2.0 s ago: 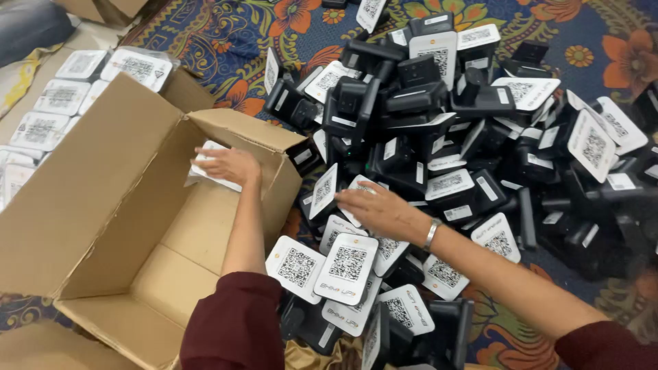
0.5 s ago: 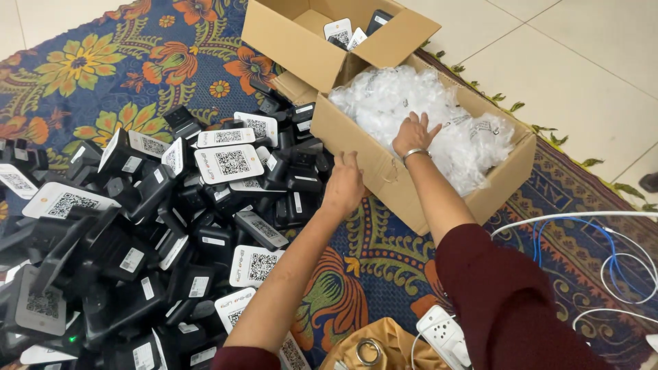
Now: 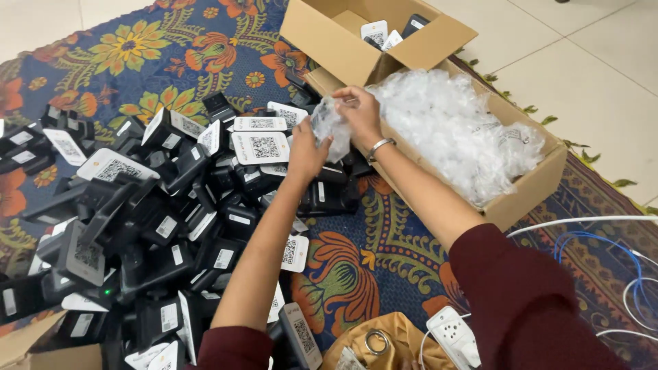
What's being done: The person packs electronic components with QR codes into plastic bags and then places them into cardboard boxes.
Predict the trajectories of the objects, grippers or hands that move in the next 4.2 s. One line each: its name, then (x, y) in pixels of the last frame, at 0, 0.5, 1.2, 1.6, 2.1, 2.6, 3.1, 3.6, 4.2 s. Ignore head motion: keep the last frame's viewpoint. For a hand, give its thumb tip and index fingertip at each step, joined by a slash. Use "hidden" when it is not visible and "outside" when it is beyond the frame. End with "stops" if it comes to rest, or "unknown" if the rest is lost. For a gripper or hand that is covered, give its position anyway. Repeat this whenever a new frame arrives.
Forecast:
clear plastic bag: (331, 125) (281, 169) (247, 166) (201, 148) (263, 148) (250, 152) (254, 165) (211, 167) (221, 141)
left hand: (327, 137)/(309, 116) (263, 137)/(255, 140) (224, 129)/(225, 131) (273, 117)/(269, 118) (224, 105)/(216, 99) (201, 146)/(209, 119) (226, 127)/(228, 136) (139, 140)/(129, 151) (289, 139)/(264, 125)
right hand: (338, 102)/(337, 93) (294, 117)/(294, 110) (237, 147)/(235, 136) (262, 167)/(252, 159) (268, 176)/(252, 122) (232, 178)/(221, 127) (255, 209)/(213, 144) (250, 197)/(221, 129) (277, 162)/(284, 152)

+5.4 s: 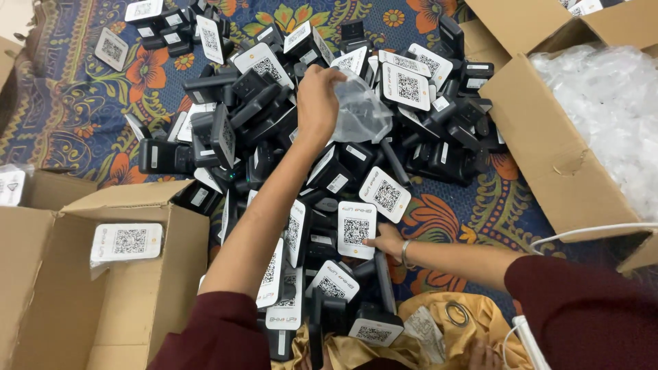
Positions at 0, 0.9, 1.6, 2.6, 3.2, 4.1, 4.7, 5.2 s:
black device with white QR face: (356, 229) (438, 20) (424, 128) (473, 189) (443, 257) (464, 242) (449, 240) (451, 235)
clear plastic bag: (357, 111) (384, 87) (390, 129) (462, 183) (443, 246) (461, 218) (450, 228) (449, 228)
left hand: (330, 84)/(341, 78) (357, 29)/outside (375, 81)/(389, 63) (501, 199)/(518, 161) (473, 237)/(470, 208) (406, 180)/(414, 175) (439, 201)/(437, 192) (455, 183)/(451, 179)
right hand: (364, 242)/(369, 234) outside/(435, 2) (445, 98)/(421, 115) (493, 182)/(484, 182) (445, 223)/(442, 219) (507, 200)/(514, 195) (476, 213)/(470, 205) (448, 208)/(446, 205)

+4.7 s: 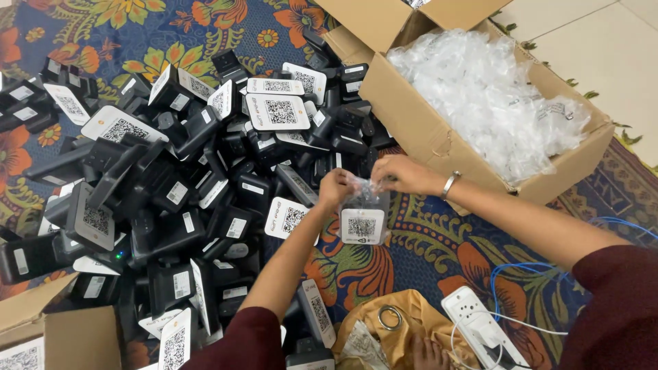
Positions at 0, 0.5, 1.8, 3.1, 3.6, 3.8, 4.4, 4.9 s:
black device with white QR face: (362, 226) (363, 222) (120, 196) outside outside outside outside outside
clear plastic bag: (363, 213) (363, 214) (115, 195) outside outside outside outside outside
left hand: (358, 186)/(355, 178) (356, 169)/(352, 166) (142, 228)/(140, 209) (85, 369)/(71, 369) outside outside (177, 133)/(152, 113) (395, 122)/(394, 99)
right hand: (381, 192)/(374, 186) (368, 190)/(366, 188) (160, 224)/(164, 184) (92, 347)/outside (100, 347)/outside (95, 350)/outside (184, 146)/(158, 121) (438, 70)/(441, 57)

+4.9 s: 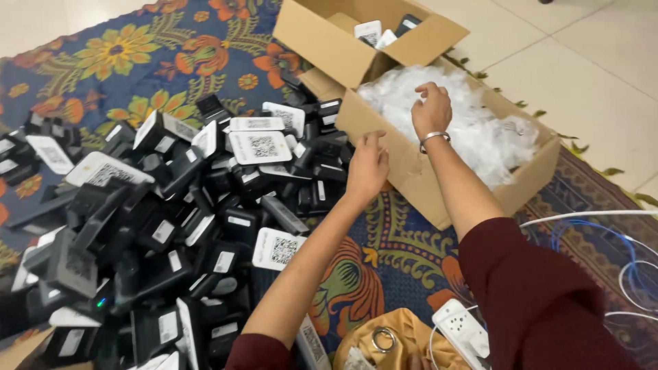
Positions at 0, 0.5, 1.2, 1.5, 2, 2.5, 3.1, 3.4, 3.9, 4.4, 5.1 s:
clear plastic bag: hidden (415, 126) (286, 159) (255, 165) (235, 150) (262, 148) (241, 155) (248, 150) (258, 143) (253, 143) (249, 160)
left hand: (384, 149)/(382, 129) (375, 155)/(374, 143) (307, 155)/(273, 136) (257, 162)/(239, 149) (193, 142)/(216, 150) (220, 161)/(215, 161) (190, 160)/(202, 169) (196, 158)/(194, 161) (229, 164)/(220, 149) (200, 151)/(202, 151) (207, 151)/(178, 144)
right hand: (418, 102)/(419, 91) (407, 133)/(407, 126) (283, 132)/(285, 133) (266, 145)/(263, 135) (257, 136)/(260, 145) (295, 99)/(292, 112) (254, 137)/(240, 141) (264, 125)/(249, 129) (278, 113)/(261, 113) (278, 118)/(265, 119) (281, 111)/(264, 119)

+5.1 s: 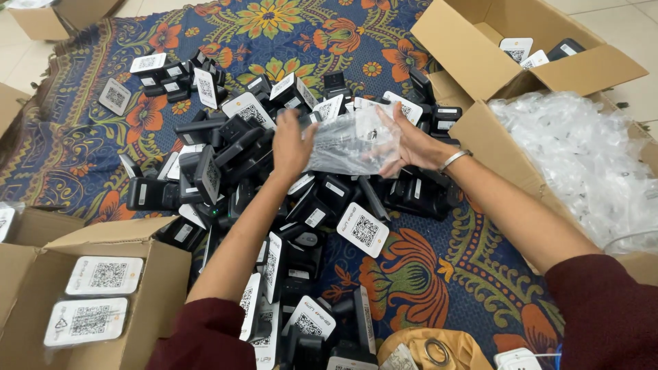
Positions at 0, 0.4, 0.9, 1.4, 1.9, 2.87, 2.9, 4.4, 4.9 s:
clear plastic bag: (352, 142) (344, 151) (340, 167) (334, 171) (317, 144) (370, 116) (370, 115) (349, 121) (354, 117)
black device with white QR face: (362, 317) (362, 317) (362, 317) (352, 313) (351, 186) outside outside (387, 67) (357, 103)
left hand: (317, 124)/(296, 112) (381, 155)/(362, 124) (322, 158)/(330, 153) (320, 170)/(327, 161) (309, 136)/(304, 128) (337, 84)/(345, 72) (341, 80)/(349, 72) (351, 77)/(356, 66) (369, 75)/(376, 48)
right hand: (402, 103)/(377, 108) (385, 106)/(355, 122) (351, 211)/(359, 208) (357, 316)/(353, 316) (360, 192)/(361, 182) outside/(414, 12) outside/(411, 13) (414, 56)/(404, 67) (368, 95)/(368, 65)

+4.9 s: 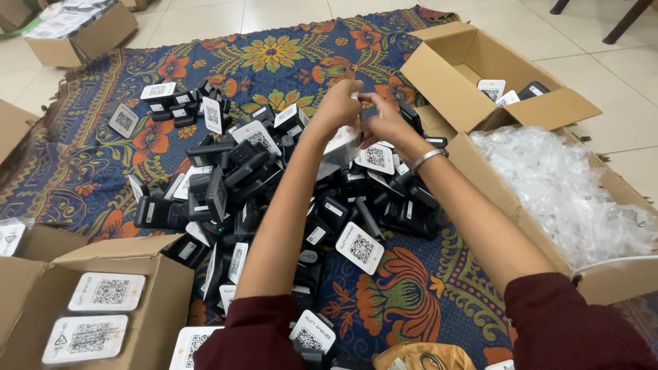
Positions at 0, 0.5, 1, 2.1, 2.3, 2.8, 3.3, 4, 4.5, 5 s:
clear plastic bag: (341, 142) (363, 202) (359, 283) (381, 289) (392, 276) (397, 240) (397, 246) (396, 255) (395, 253) (392, 237)
black device with white QR face: (344, 128) (356, 205) (353, 291) (373, 301) (393, 299) (405, 261) (402, 264) stops
left hand: (355, 106)/(361, 83) (353, 150)/(357, 147) (359, 233)/(357, 232) (373, 260)/(380, 255) (365, 241)/(368, 233) (360, 223)/(374, 211) (371, 233)/(383, 218) (380, 240)/(389, 236) (363, 238)/(364, 237) (352, 203)/(355, 195)
right hand: (354, 123)/(355, 97) (358, 173)/(353, 173) (356, 249)/(347, 254) (414, 283)/(409, 280) (424, 259)/(421, 249) (427, 212)/(427, 208) (415, 220)/(412, 219) (409, 229)/(403, 228) (405, 227)/(403, 225) (423, 193)/(427, 189)

